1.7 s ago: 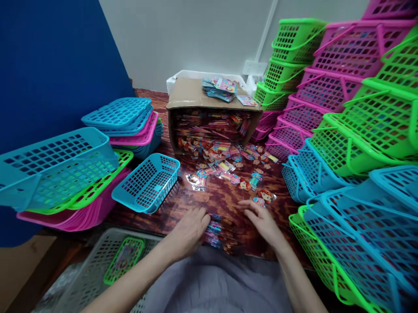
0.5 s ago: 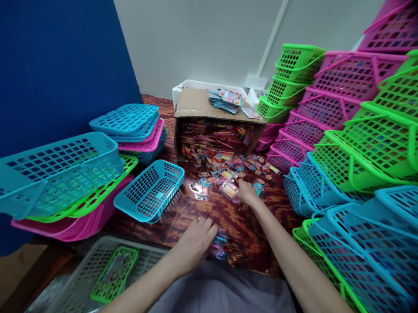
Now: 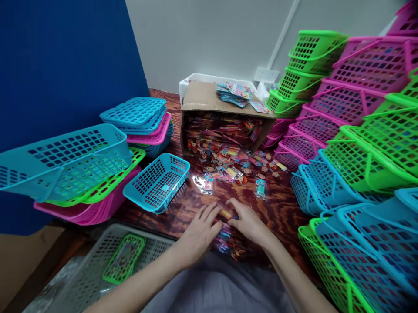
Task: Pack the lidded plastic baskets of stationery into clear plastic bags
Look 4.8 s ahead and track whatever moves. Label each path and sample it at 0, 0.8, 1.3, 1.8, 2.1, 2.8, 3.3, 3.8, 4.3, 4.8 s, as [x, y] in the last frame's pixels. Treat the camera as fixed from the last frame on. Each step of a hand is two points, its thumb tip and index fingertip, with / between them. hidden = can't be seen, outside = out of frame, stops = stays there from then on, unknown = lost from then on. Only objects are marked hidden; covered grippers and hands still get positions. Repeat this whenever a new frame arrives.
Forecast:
teal stationery packet: [261, 187] [247, 202] [222, 185] [230, 203] [236, 206] hidden hidden hidden hidden hidden
pink cartoon stationery packet: [204, 183] [204, 183] [204, 183] [218, 196] [224, 196] stops
yellow cartoon stationery packet: hidden hidden hidden [228, 174] [228, 174] [228, 174] [227, 174] [235, 182] [250, 185] [229, 194]
left hand: [210, 239]/[221, 227] [210, 241]/[224, 225] [212, 243]/[225, 222] [202, 245]/[217, 229] [203, 245]/[218, 228] [206, 245]/[219, 227] [207, 245]/[229, 221] [208, 245]/[224, 220] stops
right hand: [230, 220]/[225, 209] [252, 205]/[249, 201] [214, 176]/[218, 177] [225, 206]/[226, 201] [233, 196]/[235, 197] [217, 211]/[217, 213] [234, 174]/[232, 176] [235, 183]/[242, 184] [254, 187]/[258, 181] [234, 197]/[227, 186]

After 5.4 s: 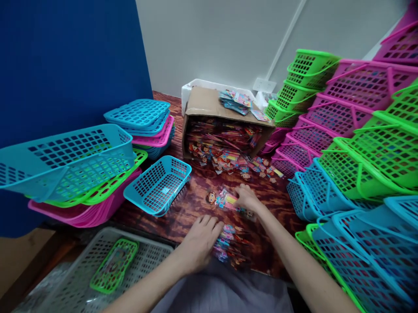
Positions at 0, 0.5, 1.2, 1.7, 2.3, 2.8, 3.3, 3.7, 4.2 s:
pink cartoon stationery packet: [222, 201] [222, 201] [222, 201] [222, 199] [250, 205] hidden hidden hidden hidden
pink cartoon stationery packet: hidden hidden [246, 172] [242, 199] [242, 199] [242, 199] hidden hidden hidden
right hand: [236, 206]/[235, 199] [224, 219]/[217, 215] [245, 179]/[247, 180] [220, 203]/[216, 194] [256, 202]/[255, 206] [258, 205]/[254, 202] unknown

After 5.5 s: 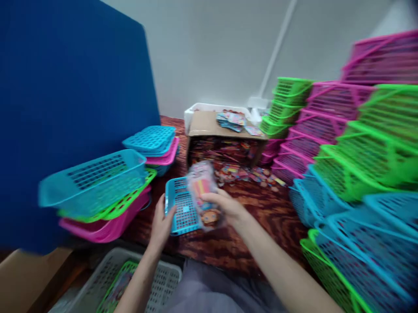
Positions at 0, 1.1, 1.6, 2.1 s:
small blue plastic basket: [184, 206] [191, 206] stops
bunch of cartoon stationery packets: [204, 196] [187, 204] [191, 207] [189, 208]
left hand: [173, 205]/[164, 193] [176, 215]/[170, 204] unknown
right hand: [199, 198]/[198, 193] [184, 206]/[192, 191] [192, 200]/[196, 193] [190, 198]/[190, 184]

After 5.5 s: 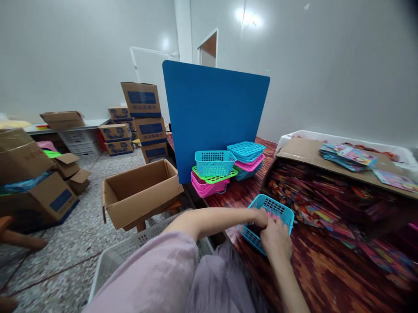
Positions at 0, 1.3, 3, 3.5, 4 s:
small blue plastic basket: [268, 223] [264, 225] [249, 186] stops
bunch of cartoon stationery packets: [260, 228] [266, 226] [248, 188] stops
left hand: [276, 226]/[271, 221] [266, 230]/[266, 231] unknown
right hand: [272, 225]/[269, 218] [280, 233]/[271, 223] [364, 260]/[382, 265] [320, 242]/[326, 229] [314, 214]/[313, 202]

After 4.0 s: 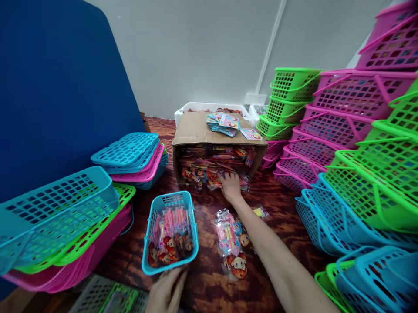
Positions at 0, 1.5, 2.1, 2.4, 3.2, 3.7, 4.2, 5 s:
bunch of cartoon stationery packets: [229, 243] [223, 240] [225, 261] [230, 269] [212, 273] [213, 278] [204, 275] [203, 282]
left hand: [183, 274]/[187, 262] [208, 247]/[226, 223] [211, 276]/[219, 256] [208, 278]/[219, 268] [200, 284]/[208, 254] [194, 287]/[207, 264] [186, 304]/[196, 286] [186, 309]/[191, 297]
right hand: [223, 185]/[219, 174] [233, 239]/[229, 214] [240, 282]/[229, 276] [256, 266]/[253, 248] [230, 258]/[217, 250] [214, 270]/[210, 260] [218, 269]/[214, 267] [218, 282]/[213, 275]

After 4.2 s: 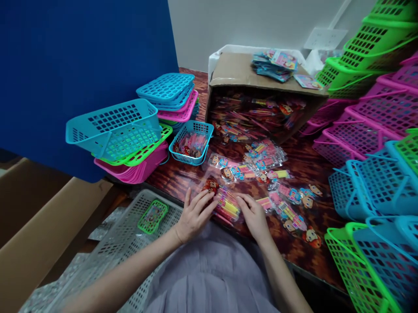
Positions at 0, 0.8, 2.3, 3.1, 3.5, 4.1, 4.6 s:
bunch of cartoon stationery packets: [223, 202] [222, 206] [218, 209] [220, 214] stops
left hand: [210, 211]/[220, 202] [209, 213]/[214, 207] [207, 214]/[213, 207] [206, 218]/[215, 212] [205, 221]/[214, 215] [205, 218]/[214, 212] [205, 216]/[213, 211]
right hand: [238, 198]/[233, 197] [237, 205]/[231, 202] [230, 218]/[230, 202] [230, 222]/[227, 207] [230, 224]/[227, 209] [234, 217]/[229, 209] [233, 216]/[229, 210]

